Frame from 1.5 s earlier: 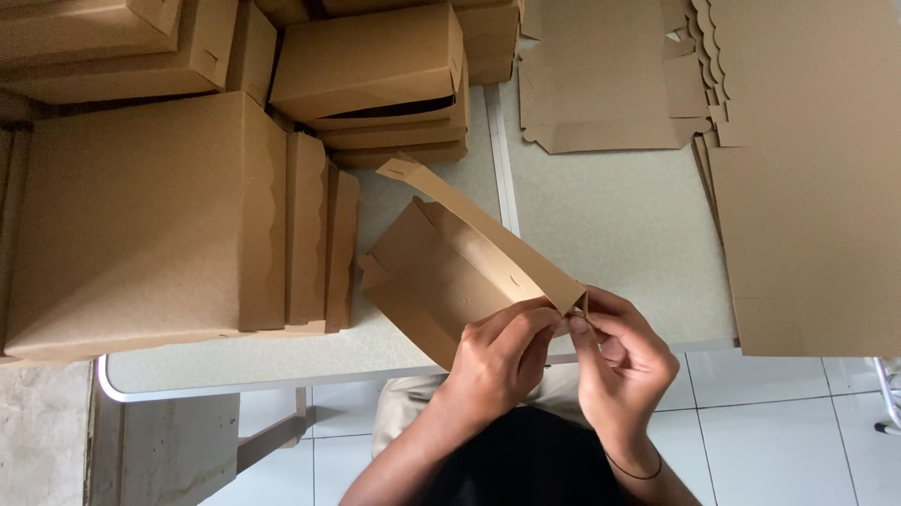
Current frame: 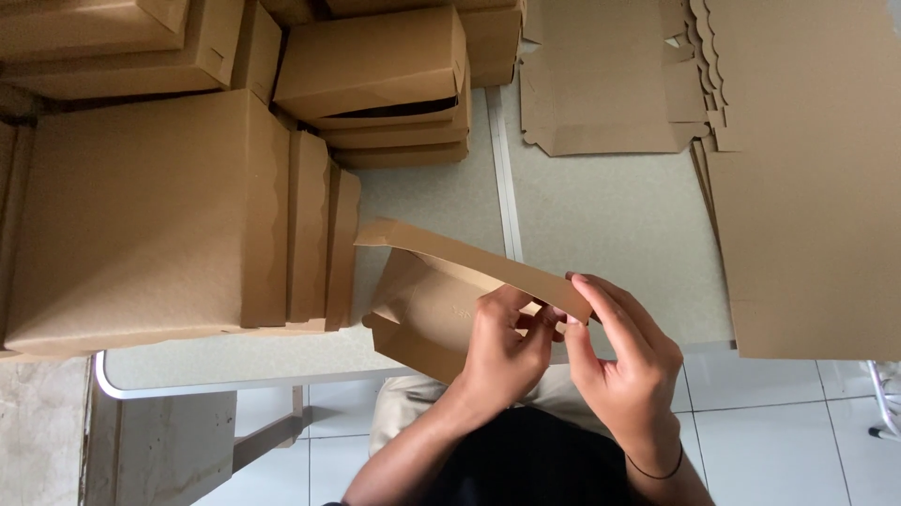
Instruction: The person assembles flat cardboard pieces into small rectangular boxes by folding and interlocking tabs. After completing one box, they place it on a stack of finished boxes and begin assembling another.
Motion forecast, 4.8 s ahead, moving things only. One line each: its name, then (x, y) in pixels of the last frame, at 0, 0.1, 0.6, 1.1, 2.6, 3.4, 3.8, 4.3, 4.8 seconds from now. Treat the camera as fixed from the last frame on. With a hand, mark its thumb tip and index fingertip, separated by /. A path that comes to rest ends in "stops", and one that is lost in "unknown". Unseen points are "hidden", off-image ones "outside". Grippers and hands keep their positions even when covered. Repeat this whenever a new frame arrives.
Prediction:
partly folded brown cardboard box: (465, 298) (467, 302) (551, 299) (565, 280) (565, 231) (550, 232) (548, 229) stops
left hand: (552, 308)/(576, 302) (551, 304)/(570, 316) (479, 336)/(474, 346) (483, 288)/(478, 273) (493, 325)/(530, 315) (499, 319)/(517, 320) (495, 318)/(516, 323) (496, 316)/(512, 315) (496, 315)/(512, 312)
right hand: (590, 306)/(579, 280) (592, 306)/(578, 277) (712, 238)/(685, 187) (561, 281)/(557, 289) (530, 336)/(525, 332) (515, 333)/(510, 325) (514, 325)/(501, 332) (509, 319)/(501, 326) (511, 333)/(507, 338)

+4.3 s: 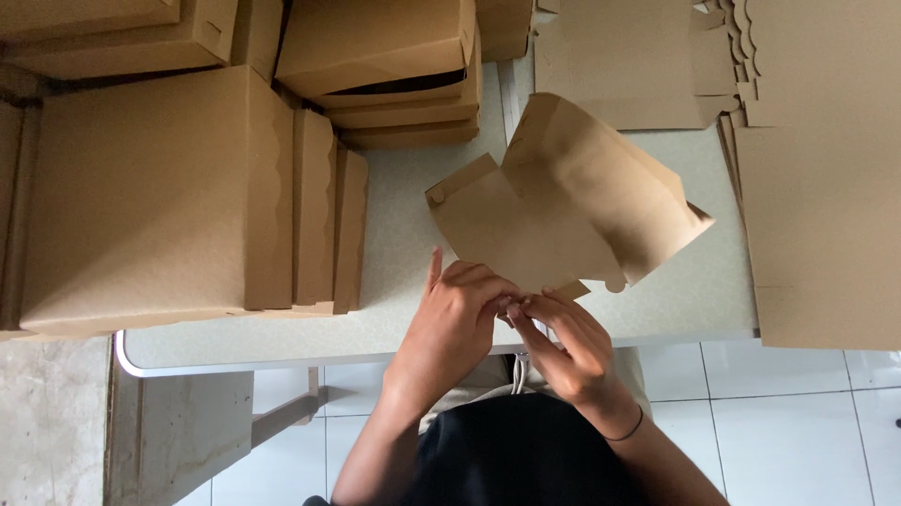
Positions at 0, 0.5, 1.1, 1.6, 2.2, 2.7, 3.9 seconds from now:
partly folded brown cardboard box: (560, 205) (559, 206) (561, 207) (564, 210) (549, 221) (545, 223) (606, 208)
left hand: (503, 302)/(520, 301) (503, 301)/(519, 298) (508, 305)/(521, 302) (490, 315)/(508, 290) (505, 323)/(506, 277) (498, 328)/(516, 289) (532, 255)/(547, 219)
right hand: (516, 305)/(508, 312) (518, 319)/(515, 325) (520, 307)/(514, 318) (512, 320)/(509, 327) (502, 344)/(500, 346) (508, 334)/(501, 338) (624, 270)/(686, 248)

